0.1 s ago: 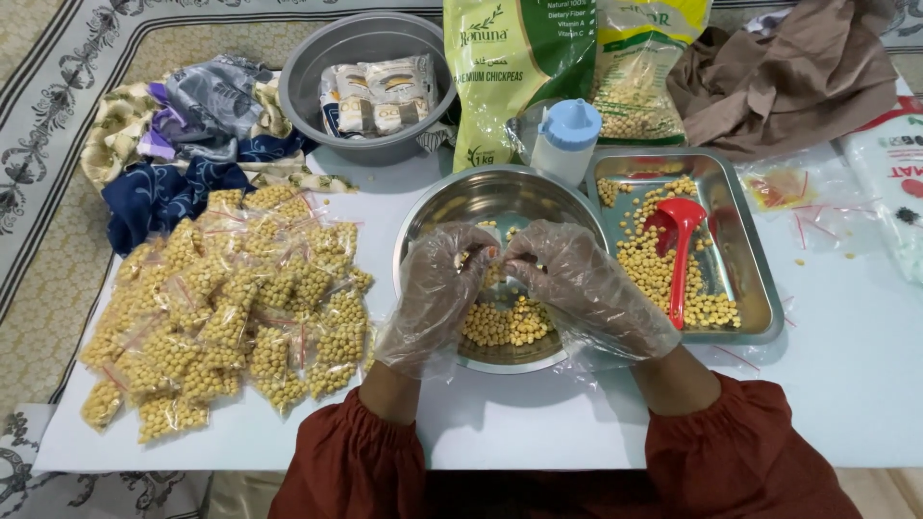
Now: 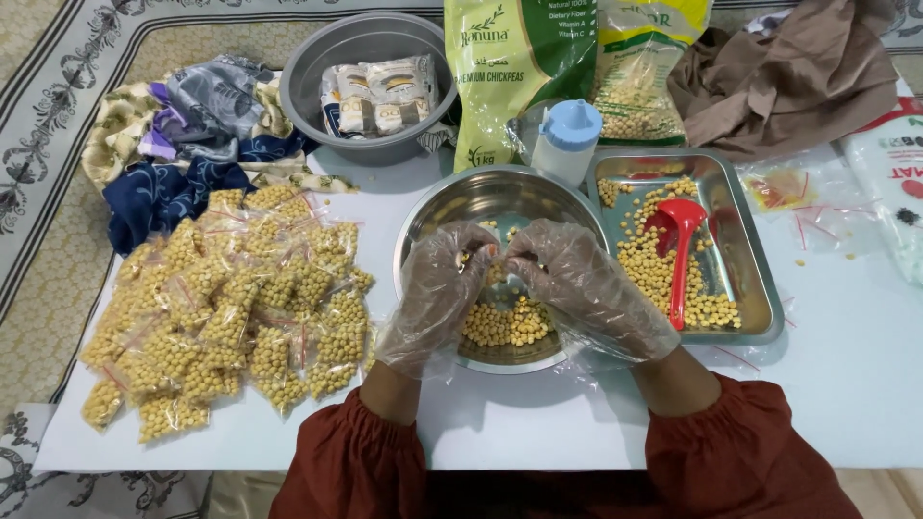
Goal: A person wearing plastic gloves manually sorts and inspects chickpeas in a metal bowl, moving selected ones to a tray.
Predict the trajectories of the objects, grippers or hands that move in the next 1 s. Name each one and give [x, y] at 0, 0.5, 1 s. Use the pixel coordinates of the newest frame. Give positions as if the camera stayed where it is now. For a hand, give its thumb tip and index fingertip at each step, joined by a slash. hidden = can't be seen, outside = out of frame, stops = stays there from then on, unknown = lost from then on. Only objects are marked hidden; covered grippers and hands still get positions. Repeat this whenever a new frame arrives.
small clear bag of chickpeas: [490, 265] [498, 244] [503, 245]
left hand: [499, 245]/[503, 241] [519, 260]/[509, 241] [500, 255]/[490, 236]
right hand: [507, 259]/[503, 255] [520, 236]/[519, 239] [520, 230]/[517, 236]

